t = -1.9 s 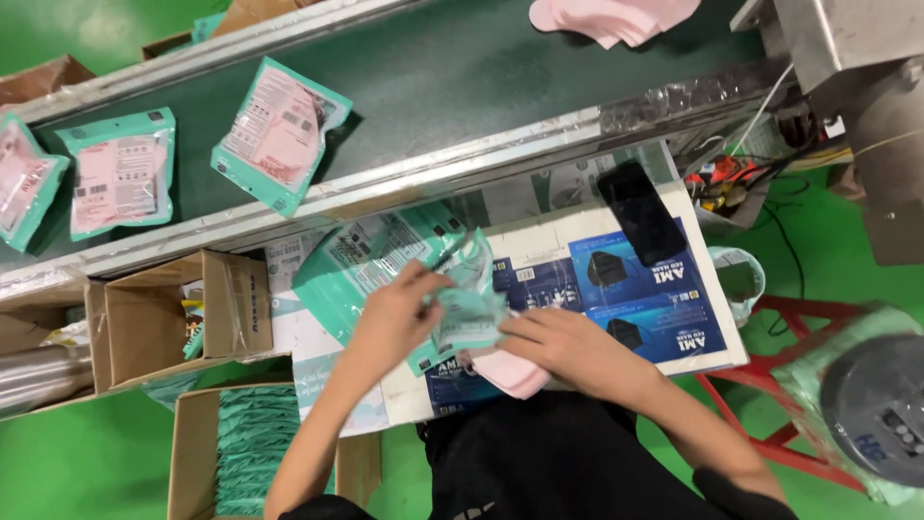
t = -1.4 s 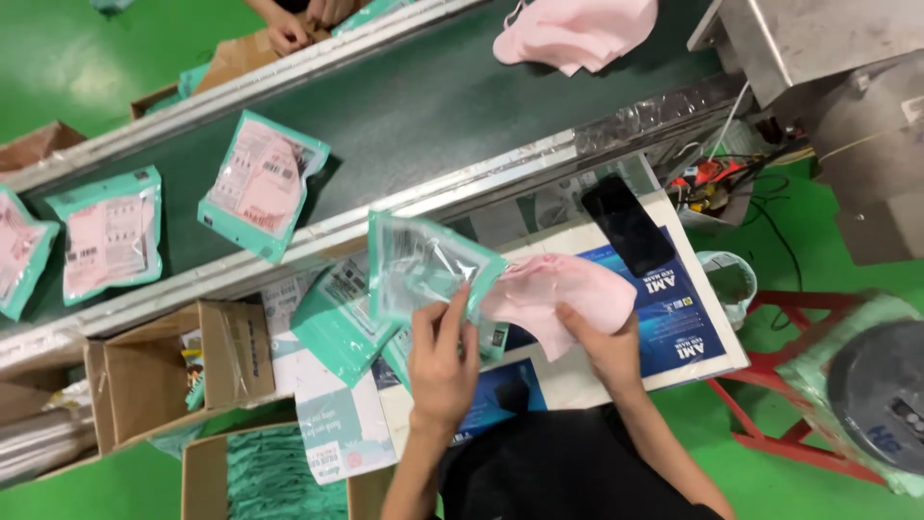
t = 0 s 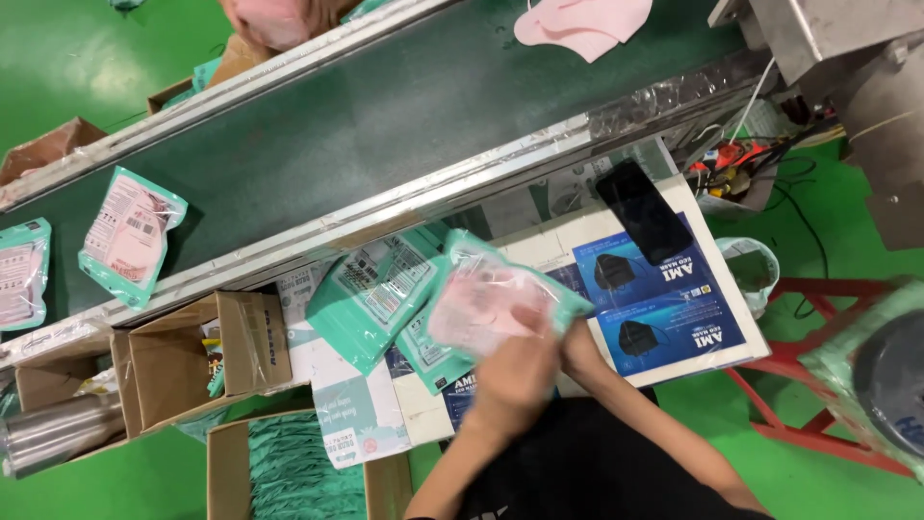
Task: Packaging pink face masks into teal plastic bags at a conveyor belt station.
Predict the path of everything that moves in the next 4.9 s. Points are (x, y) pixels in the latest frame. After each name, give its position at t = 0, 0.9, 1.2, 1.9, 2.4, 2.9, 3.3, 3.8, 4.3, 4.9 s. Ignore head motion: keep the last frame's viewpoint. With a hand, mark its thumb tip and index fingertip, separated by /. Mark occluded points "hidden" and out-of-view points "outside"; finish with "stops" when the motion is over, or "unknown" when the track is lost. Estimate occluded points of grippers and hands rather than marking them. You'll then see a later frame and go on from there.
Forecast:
stack of pink face masks: (488, 308) (520, 337) (519, 339) (514, 343) (511, 346) hidden hidden hidden hidden hidden
teal plastic bag: (498, 300) (521, 324) (525, 331) (517, 340) (512, 337) (524, 344) (546, 345) (551, 343) (550, 341) (541, 315)
left hand: (550, 346)/(554, 329) (510, 320)/(503, 303) (514, 330)/(513, 322) (488, 349)/(489, 345) (474, 344)/(469, 335) (488, 358)/(496, 338) (514, 356)/(516, 342) (542, 349)/(535, 343) (535, 351)/(533, 342) (513, 328)/(514, 315)
right hand: (523, 318)/(519, 302) (540, 323)/(537, 305) (545, 331)/(535, 320) (542, 330)/(529, 317) (548, 327)/(538, 316) (560, 344)/(561, 329) (568, 347)/(573, 330) (566, 340)/(566, 330) (564, 349)/(561, 331) (562, 313)/(561, 301)

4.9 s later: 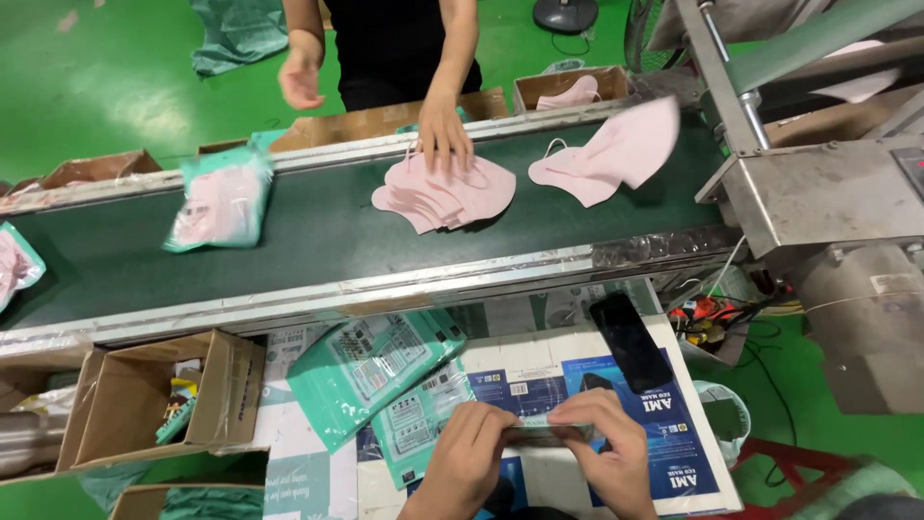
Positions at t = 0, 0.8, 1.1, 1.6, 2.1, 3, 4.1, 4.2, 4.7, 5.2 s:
stack of pink face masks: hidden hidden (545, 442) (556, 426) (280, 269) stops
teal plastic bag: (537, 428) (549, 420) (545, 433) (561, 414) (279, 269) stops
stack of pink face masks: (599, 159) (599, 159) (599, 159) (599, 159) (599, 159) (599, 159) (599, 159) (599, 159) (493, 175) (429, 302)
left hand: (508, 436)/(513, 421) (482, 432)/(487, 424) (493, 461)/(474, 445) (505, 437)/(508, 413) (431, 337)/(425, 308) outside (624, 490)/(643, 499) (624, 489)/(642, 496) (624, 477)/(641, 487) (403, 367)/(396, 329)
right hand: (555, 431)/(556, 418) (572, 441)/(574, 418) (586, 447)/(591, 436) (608, 414)/(600, 409) (591, 400)/(585, 398) (494, 224)/(512, 179) (501, 221)/(530, 168) (501, 221)/(530, 167) (461, 215)/(487, 164) (461, 334)/(449, 304)

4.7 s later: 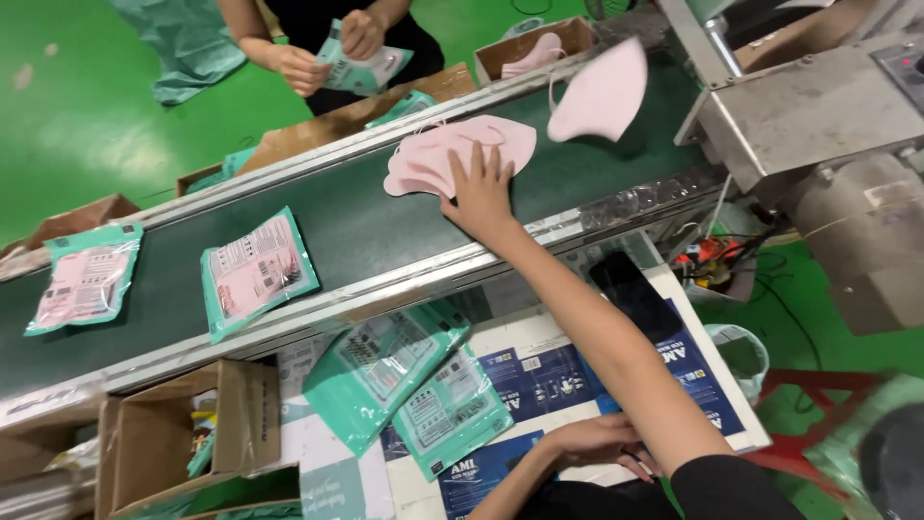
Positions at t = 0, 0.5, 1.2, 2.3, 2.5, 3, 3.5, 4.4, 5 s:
stack of pink face masks: (459, 153) (414, 298) (528, 371) (539, 386) (561, 387) (567, 398) (516, 504) (581, 411) (547, 428)
teal plastic bag: (449, 409) (449, 409) (449, 409) (449, 409) (449, 409) (435, 414) (455, 407) (481, 405) (502, 387)
left hand: (640, 428)/(659, 434) (404, 362)/(392, 325) (535, 398)/(502, 348) (540, 420)/(521, 385) (561, 433)/(542, 406) (449, 471)/(454, 439) (489, 463)/(481, 442) (529, 438)/(518, 413) (525, 443)/(526, 423)
right hand: (437, 199)/(452, 142) (455, 320)/(437, 293) (567, 389)/(614, 320) (562, 418)/(575, 377) (567, 414)/(568, 386) (576, 415)/(581, 384) (543, 500)/(508, 473) (573, 424)/(571, 397) (552, 428)/(560, 390)

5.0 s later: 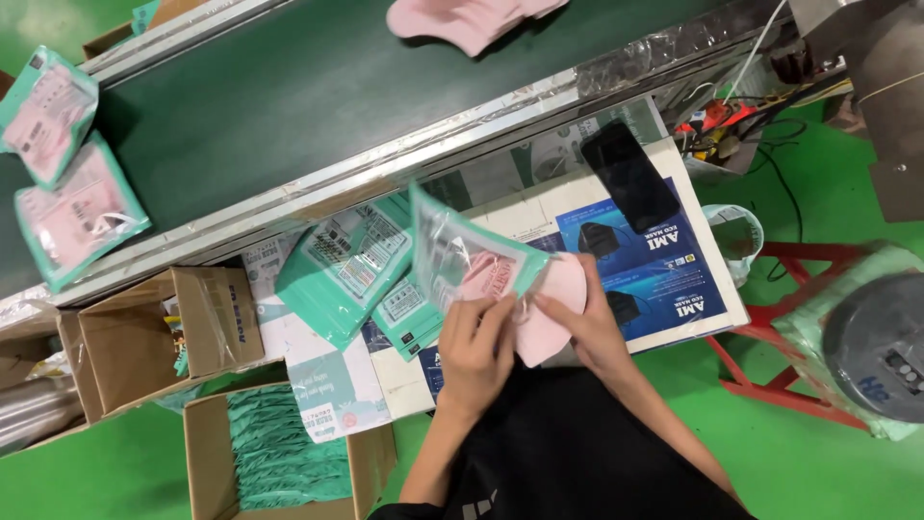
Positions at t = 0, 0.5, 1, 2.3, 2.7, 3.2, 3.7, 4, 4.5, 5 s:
stack of pink face masks: (531, 300) (493, 282) (514, 363) hidden hidden (506, 318) (546, 300) (376, 125) (240, 45) (240, 45)
teal plastic bag: (469, 263) (497, 274) (534, 361) (535, 326) (529, 315) (507, 308) (543, 284) (356, 114) (244, 55) (244, 55)
left hand: (508, 317)/(509, 297) (529, 330)/(531, 309) (524, 331)/(525, 307) (497, 346)/(505, 333) (481, 335)/(490, 321) (447, 310)/(444, 306) (502, 317)/(498, 289) (376, 181)/(343, 161) (478, 303)/(478, 290) (460, 305)/(459, 292)
right hand: (537, 300)/(547, 261) (520, 303)/(518, 278) (531, 338)/(536, 322) (567, 318)/(557, 302) (571, 311)/(562, 293) (572, 303)/(575, 277) (604, 272)/(633, 238) (615, 258)/(628, 218) (514, 206)/(504, 177) (419, 80)/(410, 17)

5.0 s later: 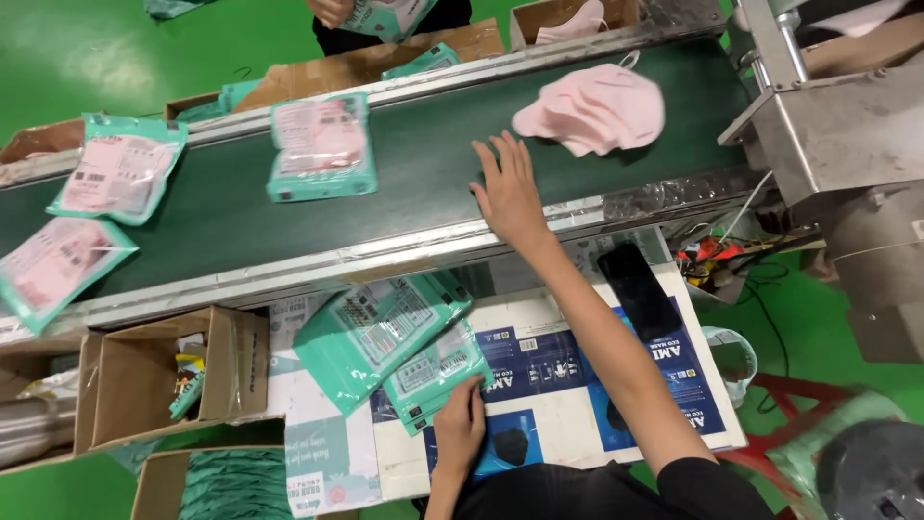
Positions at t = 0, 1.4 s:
stack of pink face masks: (592, 110) (520, 323)
left hand: (478, 391)/(479, 378) (515, 364)/(505, 336)
right hand: (473, 187)/(476, 141) (547, 341)/(593, 284)

